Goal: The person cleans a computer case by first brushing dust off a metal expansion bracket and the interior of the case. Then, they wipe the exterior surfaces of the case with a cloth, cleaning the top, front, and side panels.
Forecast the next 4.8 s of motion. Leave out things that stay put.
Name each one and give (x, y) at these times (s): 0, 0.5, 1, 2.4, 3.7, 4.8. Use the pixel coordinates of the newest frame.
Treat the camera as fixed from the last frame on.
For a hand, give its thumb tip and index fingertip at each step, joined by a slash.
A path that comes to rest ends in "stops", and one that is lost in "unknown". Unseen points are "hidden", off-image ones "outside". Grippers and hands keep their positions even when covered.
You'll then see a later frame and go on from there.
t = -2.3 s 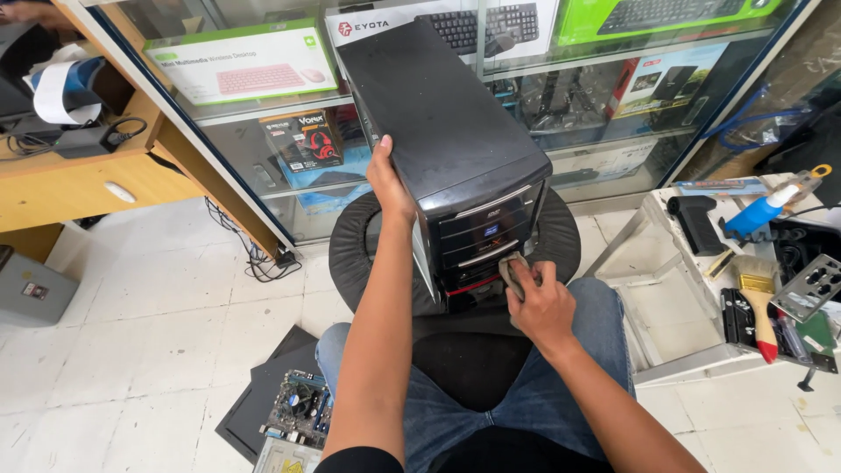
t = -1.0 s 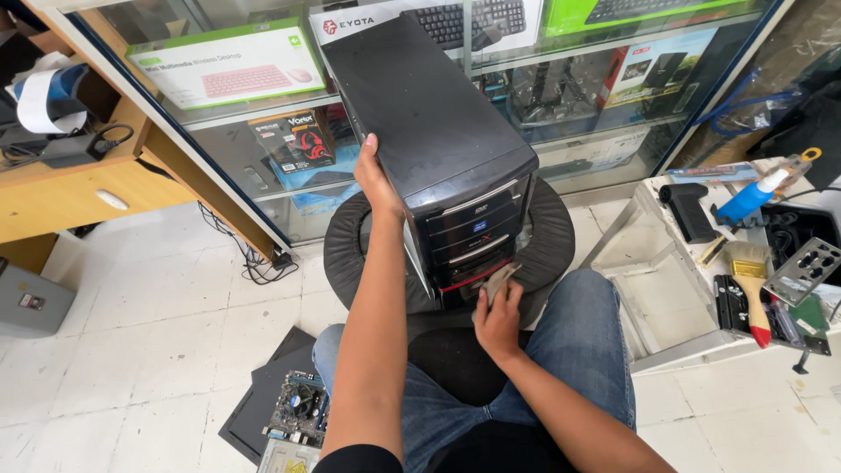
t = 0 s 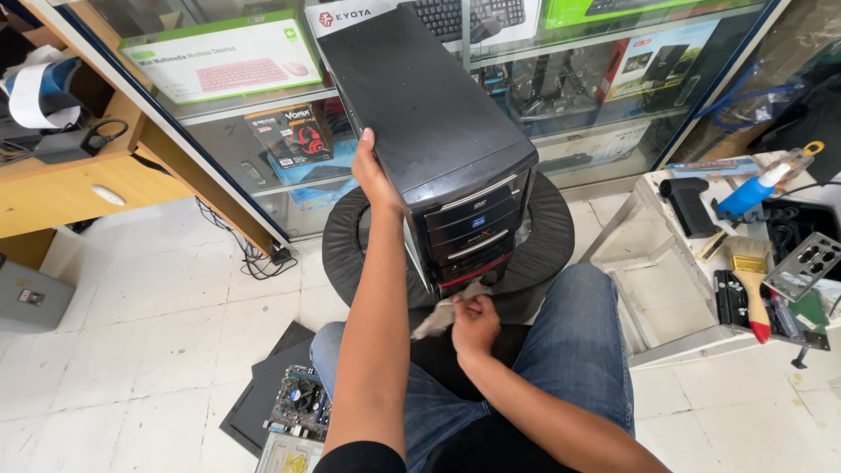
black computer tower case: (438, 152) (439, 151) (437, 153) (437, 154) (436, 132) (438, 152)
gray-beige cleaning cloth: (444, 314) (412, 325) (507, 261) (502, 289) (423, 184) (443, 227)
left hand: (368, 124)/(384, 128) (369, 126)/(385, 131) (366, 125)/(384, 127) (366, 134)/(382, 132) (378, 147)/(410, 155) (369, 127)/(386, 130)
right hand: (454, 298)/(469, 297) (406, 321)/(414, 300) (499, 265)/(511, 258) (503, 282)/(520, 276) (389, 207)/(385, 187) (443, 241)/(442, 230)

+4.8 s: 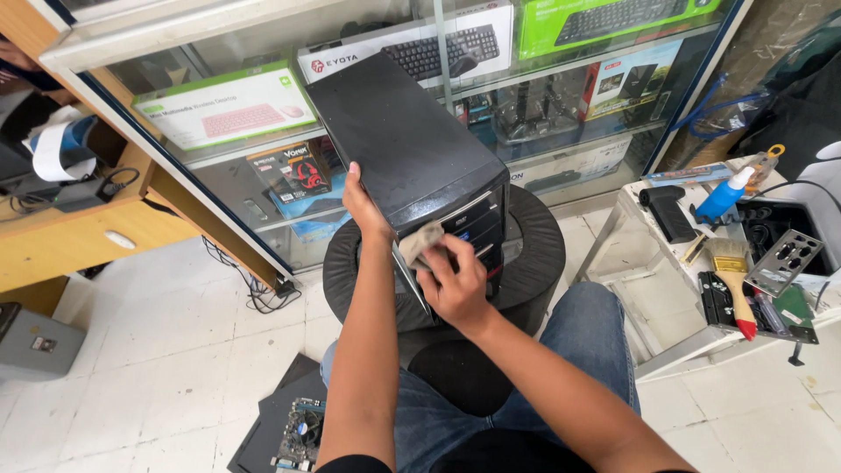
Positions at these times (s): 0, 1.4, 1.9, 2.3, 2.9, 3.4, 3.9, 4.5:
gray-beige cleaning cloth: (422, 244) (445, 309) (494, 264) (488, 300) (422, 331) (440, 325) (459, 326) (440, 327)
right hand: (423, 258)/(421, 247) (432, 297)/(435, 281) (503, 262)/(505, 256) (500, 292)/(511, 289) (430, 321)/(428, 301) (455, 350)/(439, 326) (455, 343)/(461, 326) (447, 351)/(437, 324)

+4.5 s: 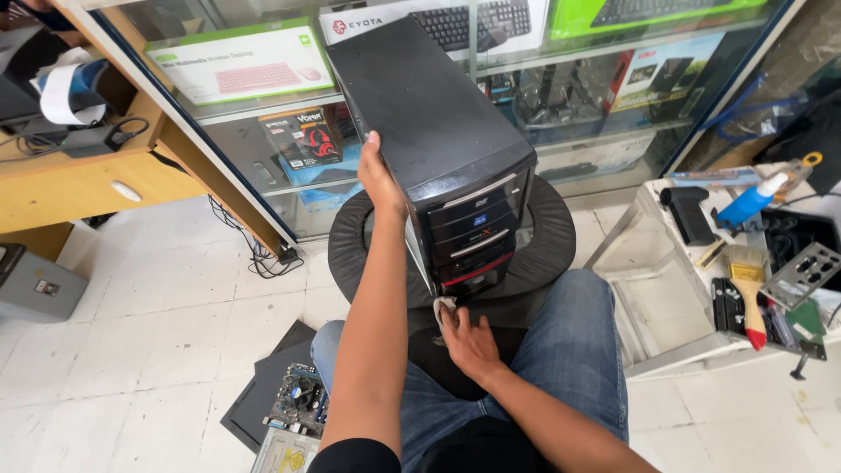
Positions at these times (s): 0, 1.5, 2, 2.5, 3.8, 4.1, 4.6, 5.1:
black computer tower case: (442, 158) (445, 157) (442, 162) (440, 156) (367, 178) (344, 191) (344, 193) (379, 186)
gray-beige cleaning cloth: (444, 309) (520, 266) (513, 284) (509, 297) (421, 147) (382, 231) (490, 283) (478, 316)
left hand: (374, 132)/(387, 137) (376, 137)/(388, 135) (376, 133)/(391, 142) (373, 131)/(389, 142) (285, 191)/(302, 187) (276, 168)/(262, 199) (285, 179)/(255, 204) (318, 152)/(282, 161)
right hand: (449, 333)/(442, 305) (521, 267)/(522, 248) (512, 289)/(520, 271) (509, 292)/(518, 277) (434, 182)/(424, 164) (403, 255)/(388, 238) (488, 259)/(479, 253) (485, 294)/(481, 279)

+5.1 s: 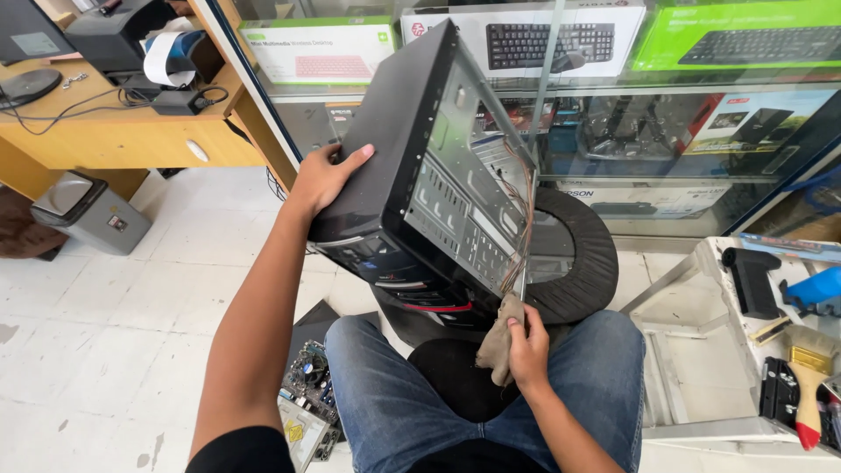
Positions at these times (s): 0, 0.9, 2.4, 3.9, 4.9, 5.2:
black computer tower case: (427, 191) (452, 169) (447, 178) (447, 155) (483, 167) (484, 177)
gray-beige cleaning cloth: (501, 339) (386, 197) (514, 312) (501, 30) (493, 209) (503, 261)
left hand: (375, 147)/(339, 149) (409, 132)/(373, 134) (397, 129)/(362, 135) (404, 119)/(379, 110) (458, 131)/(423, 109) (457, 135)/(422, 111)
right hand: (513, 319)/(511, 302) (382, 221)/(393, 207) (519, 320)/(525, 307) (522, 2)/(522, 9) (481, 210)/(494, 216) (492, 267)/(499, 271)

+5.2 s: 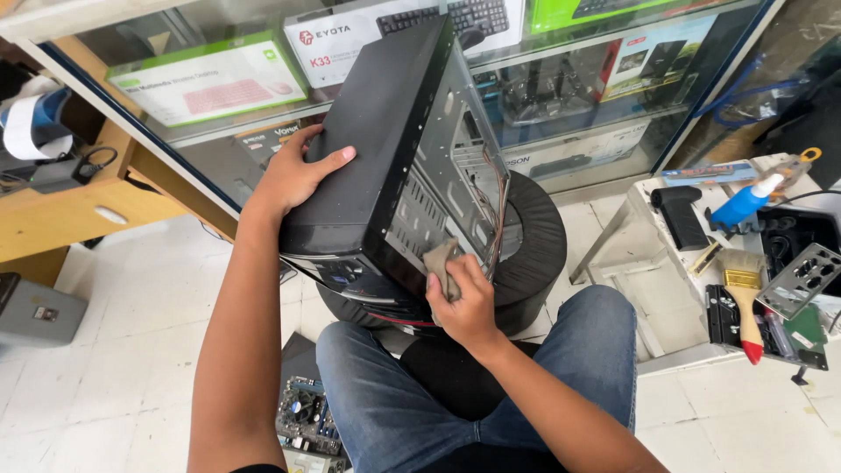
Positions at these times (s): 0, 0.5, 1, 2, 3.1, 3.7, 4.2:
black computer tower case: (401, 184) (394, 184) (384, 185) (389, 176) (376, 185) (374, 186) (363, 180)
gray-beige cleaning cloth: (442, 264) (507, 285) (507, 196) (486, 330) (412, 179) (392, 97) (400, 64)
left hand: (358, 151)/(320, 130) (332, 146)/(304, 133) (311, 149)/(292, 139) (307, 145)/(297, 138) (307, 146)/(287, 142) (306, 145)/(288, 139) (292, 150)/(284, 141)
right hand: (432, 273)/(440, 275) (519, 265)/(528, 266) (508, 168)/(516, 167) (485, 303)/(493, 298) (411, 178)/(411, 176) (390, 92)/(396, 84) (396, 67)/(404, 62)

